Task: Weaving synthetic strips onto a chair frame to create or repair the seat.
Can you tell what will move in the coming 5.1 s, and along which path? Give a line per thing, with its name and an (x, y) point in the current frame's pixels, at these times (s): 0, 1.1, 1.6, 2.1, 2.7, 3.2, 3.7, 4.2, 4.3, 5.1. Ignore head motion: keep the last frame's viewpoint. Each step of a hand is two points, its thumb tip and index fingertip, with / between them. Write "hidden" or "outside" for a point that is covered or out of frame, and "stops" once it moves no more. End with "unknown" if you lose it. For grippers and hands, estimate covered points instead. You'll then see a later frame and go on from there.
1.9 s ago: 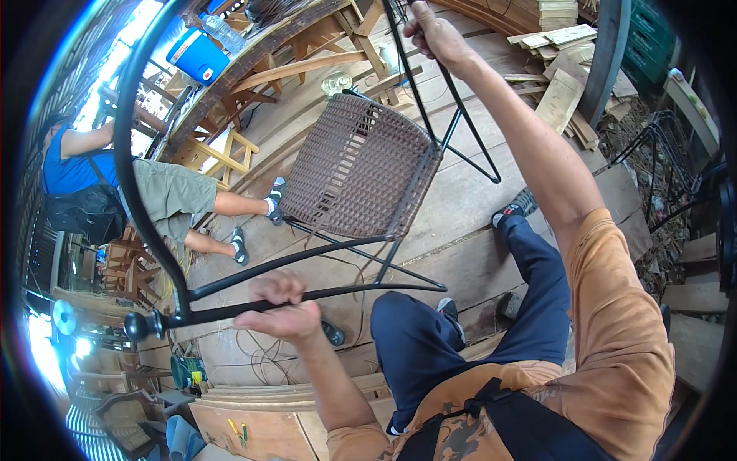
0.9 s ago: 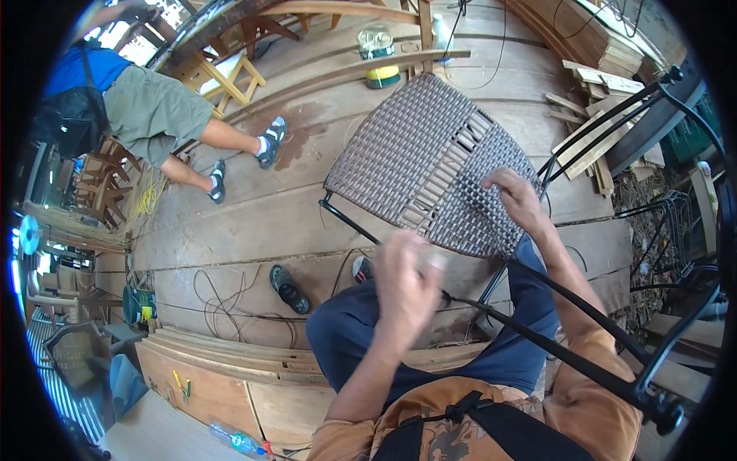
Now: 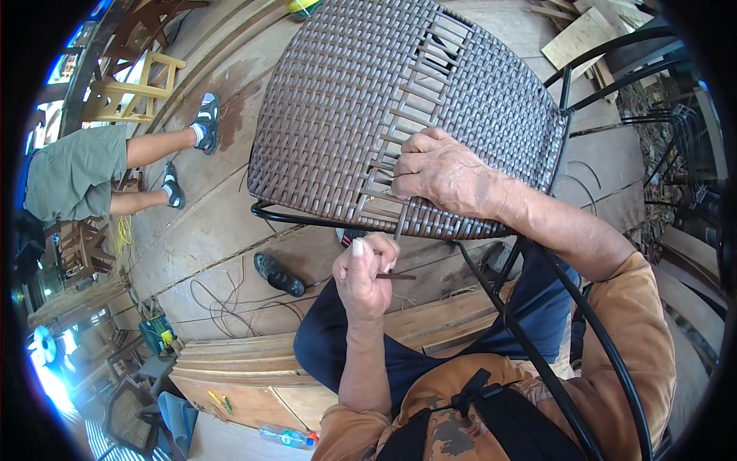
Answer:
black metal chair with brown woven seat: (417, 121) (410, 131) (425, 120) (446, 108) (451, 112) (450, 114) (447, 111) (463, 41) (471, 23) outside
long brown synthetic weaving strip: (397, 275) (396, 257) (421, 233) (461, 234) (445, 231) (462, 231) (456, 226) (496, 165) (495, 139) (497, 24)
left hand: (356, 241)/(372, 280) (369, 249)/(375, 244) (406, 210)/(419, 201) (439, 60)/(424, 87) (465, 23)/(437, 54) (449, 228)/(463, 209) (435, 211)/(457, 188) (442, 123)/(476, 104) (451, 86)/(488, 71) outside
right hand: (421, 197)/(405, 193) (658, 271)/(603, 260) (654, 235)/(601, 209) (626, 231)/(613, 226) (502, 285)/(498, 282) (464, 252)/(445, 265) (462, 253)/(450, 269) (507, 221)/(482, 233) (502, 187)/(475, 195) (508, 66)/(475, 85)

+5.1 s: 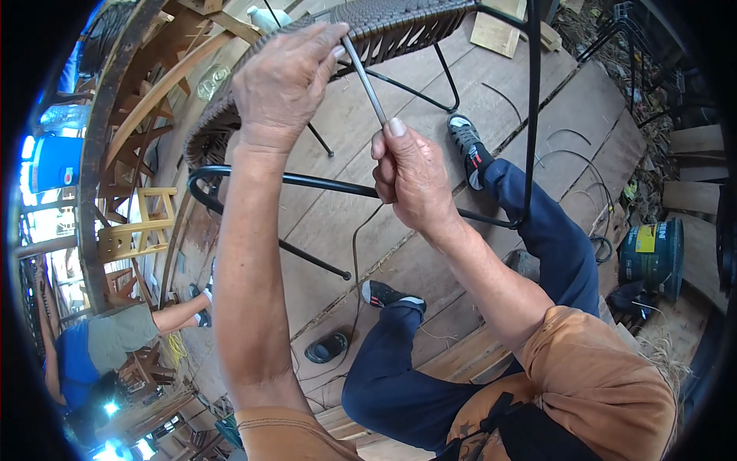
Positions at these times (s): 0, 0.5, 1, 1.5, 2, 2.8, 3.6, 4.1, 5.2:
black metal chair with brown woven seat: (346, 29) (333, 43) (332, 41) (326, 49) (335, 76) (378, 145) (405, 184) stops
long brown synthetic weaving strip: (366, 83) (456, 247) (349, 76) (344, 81) (432, 182) (468, 233) (448, 301) (454, 460) (371, 376)
left hand: (338, 49)/(344, 28) (344, 88)/(354, 65) (352, 81)/(340, 79) (334, 81)/(330, 85) (358, 104)/(350, 88) (407, 193)/(395, 171) (474, 378)/(488, 367) unknown
right hand: (398, 119)/(380, 156) (359, 82)/(362, 116) (356, 90)/(357, 121) (336, 93)/(336, 98) (348, 79)/(345, 50) (551, 217)/(549, 237) (473, 259)/(468, 278) (455, 246)/(452, 254) (503, 297)/(499, 292)

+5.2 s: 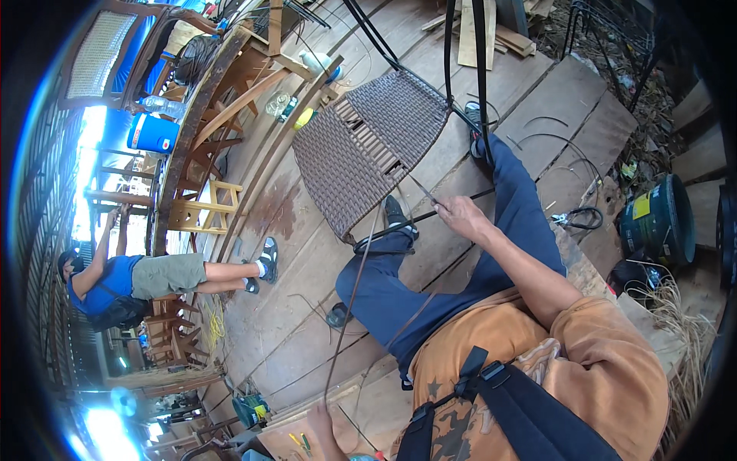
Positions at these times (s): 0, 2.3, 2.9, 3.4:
long brown synthetic weaving strip: (355, 288) (404, 255) (362, 301) (414, 263)
left hand: (323, 402)/(325, 408) (338, 383)/(335, 387) (274, 284)/(271, 285) (371, 290)/(361, 300)
right hand: (438, 207)/(441, 210) (420, 216)/(410, 208) (437, 314)/(441, 303) (623, 157)/(615, 150)

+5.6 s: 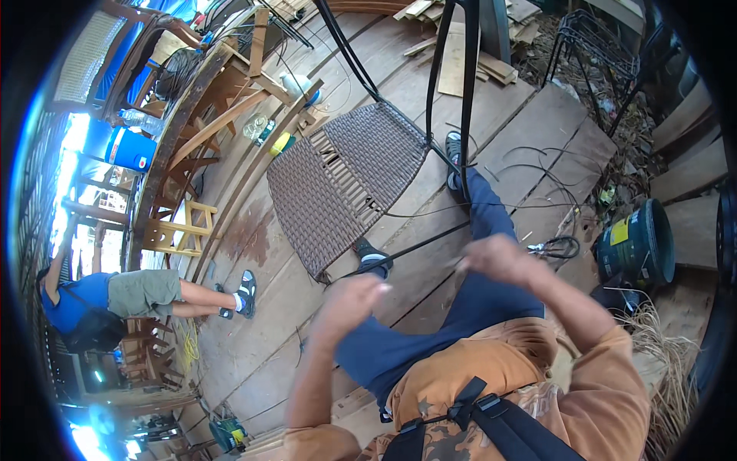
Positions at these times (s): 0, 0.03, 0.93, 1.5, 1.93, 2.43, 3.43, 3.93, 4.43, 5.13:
long brown synthetic weaving strip: (443, 271) (443, 263) (367, 299) (416, 280) (390, 227) (386, 224) (384, 225) (381, 226) (374, 218) (372, 219)
left hand: (389, 290)/(385, 289) (367, 289)/(363, 291) (433, 287)/(426, 290) (393, 288)/(386, 291) (357, 226)/(354, 217) (363, 225)/(363, 211) (358, 216)/(356, 203) (355, 218)/(355, 201) (355, 204)/(350, 189) (340, 199)/(344, 188)
right hand: (476, 256)/(474, 252) (497, 241)/(495, 241) (476, 284)/(472, 265) (453, 279)/(455, 277) (410, 238)/(419, 250) (404, 233)/(402, 239) (398, 234)/(405, 248) (391, 233)/(397, 249) (385, 225)/(388, 240) (384, 222)/(389, 234)

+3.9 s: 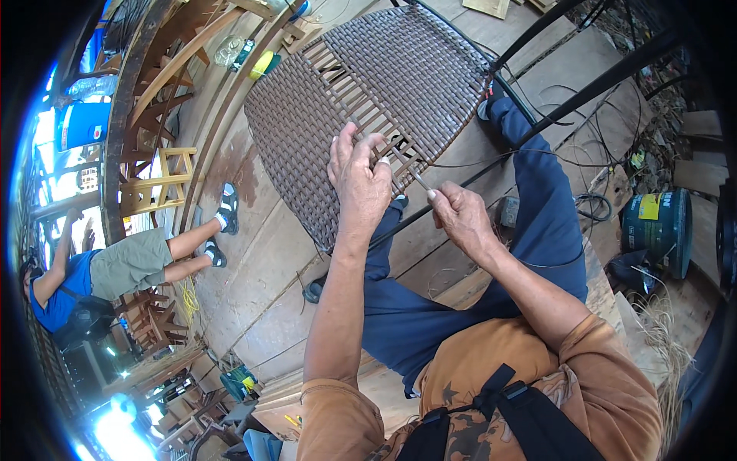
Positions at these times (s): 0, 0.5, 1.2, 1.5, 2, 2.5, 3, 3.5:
long brown synthetic weaving strip: (417, 179) (409, 169) (404, 168) (410, 171) (414, 173) (409, 171) (410, 173) (417, 172)
left hand: (379, 166)/(378, 140) (380, 147)/(372, 125) (356, 139)/(360, 122) (381, 142)/(364, 116) (364, 127)/(359, 113) (353, 128)/(358, 112) (372, 126)/(356, 104) (361, 100)/(352, 104)
right hand: (433, 190)/(437, 211) (424, 179)/(427, 199) (425, 176)/(429, 190) (427, 182)/(432, 198) (432, 185)/(439, 200) (426, 186)/(434, 197) (423, 185)/(433, 201) (430, 181)/(438, 194)

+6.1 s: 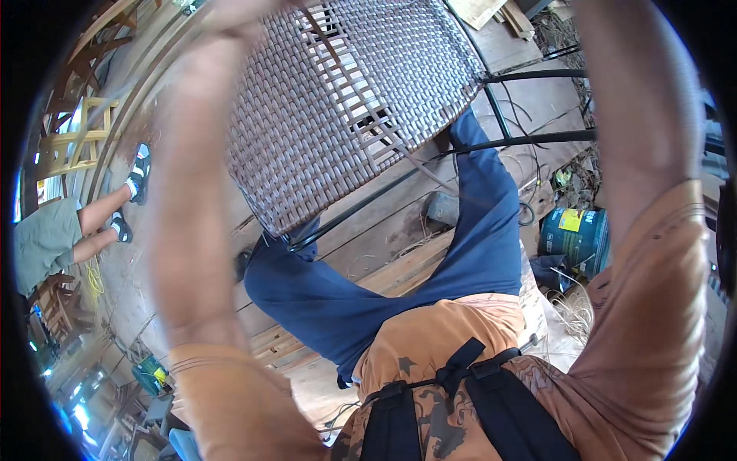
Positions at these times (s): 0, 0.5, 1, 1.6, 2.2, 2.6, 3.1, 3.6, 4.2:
black metal chair with brown woven seat: (351, 92) (351, 92) (351, 92) (333, 101) (331, 121) (339, 115) (334, 116) (322, 109) (330, 107)
long brown synthetic weaving strip: (397, 150) (407, 165) (420, 173) (446, 213) (435, 212) (424, 202) (427, 207) (415, 221) (445, 249)
left hand: (266, 2)/(280, 24) (367, 22)/(371, 26) (170, 116)/(166, 126) (384, 216)/(392, 221) (356, 140)/(366, 134) (348, 132)/(356, 121) (353, 141)/(352, 127) (347, 119)/(357, 111) (368, 138)/(378, 140)

